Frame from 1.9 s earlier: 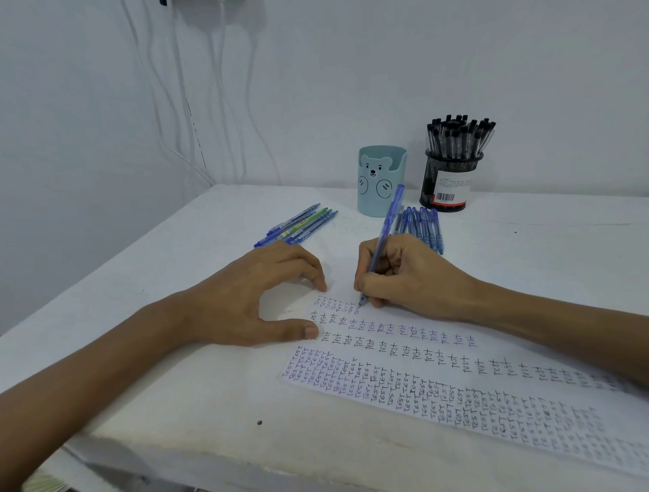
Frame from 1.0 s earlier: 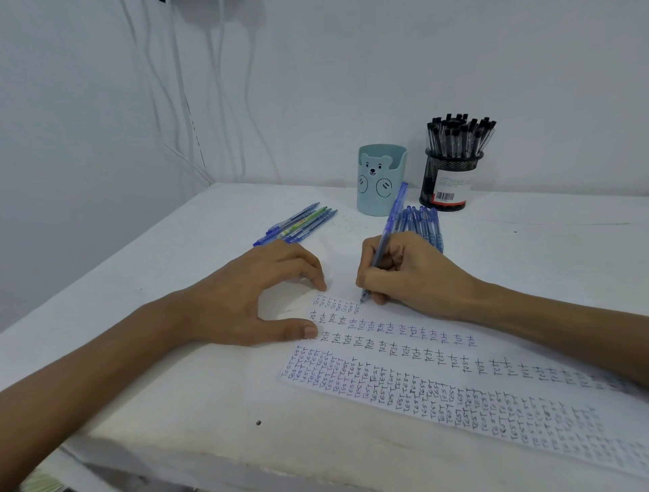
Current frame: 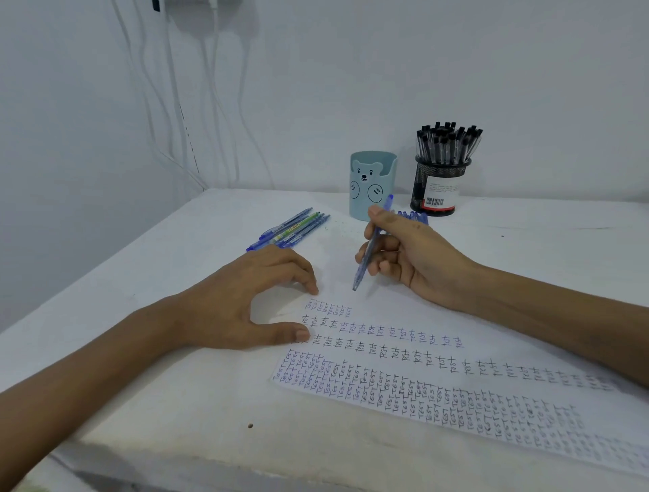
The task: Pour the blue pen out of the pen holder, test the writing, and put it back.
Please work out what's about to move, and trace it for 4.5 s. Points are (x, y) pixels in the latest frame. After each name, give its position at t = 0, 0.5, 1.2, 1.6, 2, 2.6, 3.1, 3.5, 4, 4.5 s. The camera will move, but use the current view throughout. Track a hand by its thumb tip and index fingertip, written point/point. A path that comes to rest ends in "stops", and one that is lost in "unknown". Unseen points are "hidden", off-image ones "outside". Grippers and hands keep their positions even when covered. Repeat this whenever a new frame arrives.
blue ballpoint pen: (373, 242) (404, 228) hidden hidden hidden hidden hidden hidden hidden hidden
blue ballpoint pen: (308, 231) (308, 231) (308, 231) (313, 237) (304, 227) (380, 205) (397, 221) (377, 251) stops
right hand: (370, 210)/(371, 236) (402, 209)/(423, 216) (346, 216)/(339, 213) (319, 232)/(307, 224) (321, 222)/(328, 222) (358, 178)/(349, 191) (361, 241)/(363, 255) (354, 286)/(359, 292) (355, 292)/(364, 298) (355, 290)/(365, 296)

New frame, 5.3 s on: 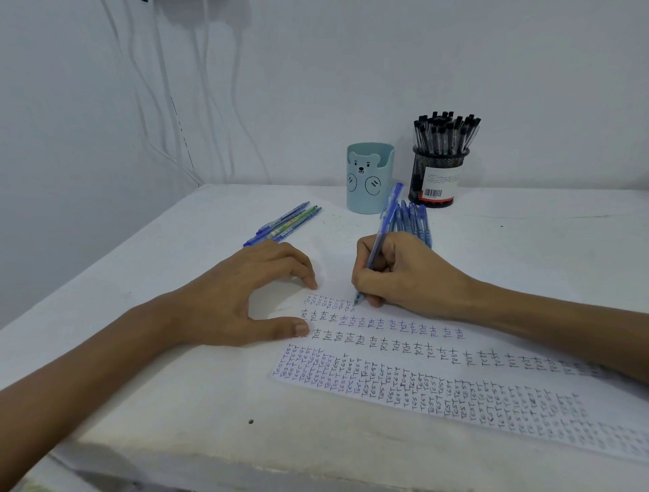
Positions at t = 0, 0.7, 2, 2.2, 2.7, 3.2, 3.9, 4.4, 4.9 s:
blue ballpoint pen: (378, 242) (390, 232) (400, 218) (400, 229) hidden hidden hidden hidden hidden
blue ballpoint pen: (298, 224) (298, 224) (298, 224) (298, 224) (298, 224) (295, 227) (369, 171) (382, 221) (382, 244)
right hand: (353, 281)/(365, 287) (361, 255)/(373, 268) (389, 204)/(410, 187) (384, 203)/(405, 185) (315, 219)/(301, 211) (302, 220)/(300, 218) (339, 162)/(332, 199) (351, 253)/(355, 266) (360, 281)/(367, 289)

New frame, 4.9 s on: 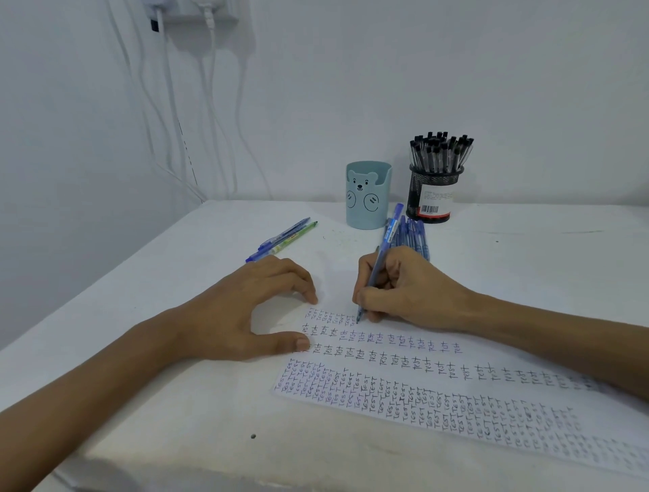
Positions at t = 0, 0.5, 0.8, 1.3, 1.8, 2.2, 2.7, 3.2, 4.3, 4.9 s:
blue ballpoint pen: (379, 263) (377, 264) (377, 263) (378, 262) (378, 261) (379, 258) (396, 241) (384, 259) hidden hidden
right hand: (359, 297)/(366, 304) (357, 297)/(366, 306) (356, 297)/(368, 303) (354, 295)/(365, 301) (355, 292)/(367, 298) (356, 292)/(367, 297) (372, 227)/(364, 261) (379, 227)/(368, 248) (376, 198)/(384, 202) (305, 236)/(297, 228)

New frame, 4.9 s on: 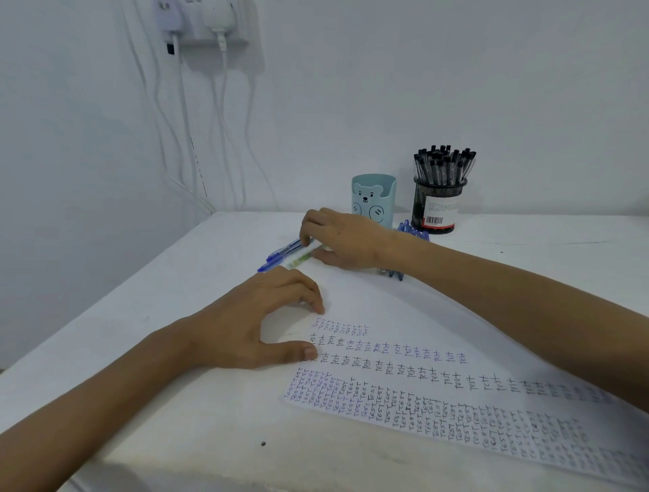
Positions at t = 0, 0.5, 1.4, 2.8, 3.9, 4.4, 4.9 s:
green pen: (306, 256) (325, 229) (390, 266) (391, 278) (398, 269) hidden hidden
left hand: (315, 349)/(321, 311) (317, 349)/(322, 312) (316, 348)/(323, 314) (315, 348)/(322, 314) (326, 305)/(329, 294) outside unknown
right hand: (312, 248)/(304, 239) (323, 236)/(341, 236) (366, 294)/(368, 301) (370, 308)/(380, 315) (372, 267)/(381, 276) outside unknown

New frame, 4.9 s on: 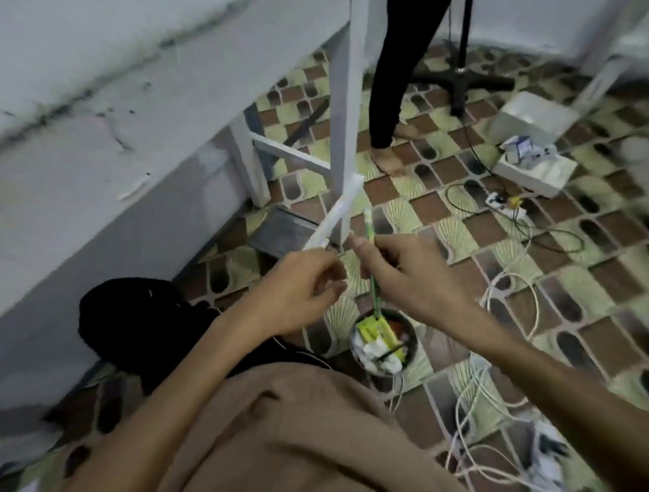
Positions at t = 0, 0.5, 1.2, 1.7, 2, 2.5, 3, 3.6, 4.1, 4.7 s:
green pen: (372, 264) (396, 328) (403, 360) hidden hidden hidden hidden hidden hidden hidden
left hand: (345, 281)/(340, 281) (377, 334)/(372, 329) (345, 237)/(338, 222) unknown
right hand: (359, 235)/(373, 278) (389, 325)/(397, 349) (352, 211)/(359, 215) outside outside outside outside unknown

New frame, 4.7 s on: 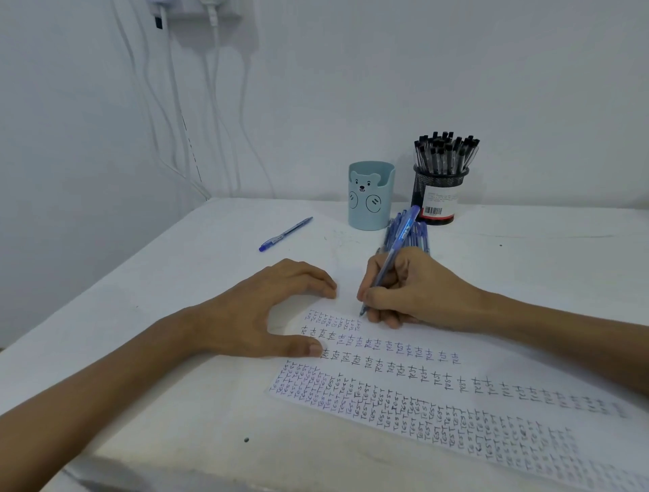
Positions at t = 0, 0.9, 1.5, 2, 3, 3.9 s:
blue ballpoint pen: (389, 260) (394, 271) (392, 270) (392, 268) (396, 250) (393, 238)
left hand: (319, 346)/(334, 294) (318, 353)/(335, 295) (317, 354)/(334, 296) (319, 352)/(334, 297) (318, 328)/(330, 292) (310, 316)/(324, 288)
right hand: (362, 296)/(369, 301) (364, 305)/(375, 311) (365, 306)/(378, 310) (364, 303)/(378, 308) (374, 240)/(366, 270) (379, 205)/(387, 218)

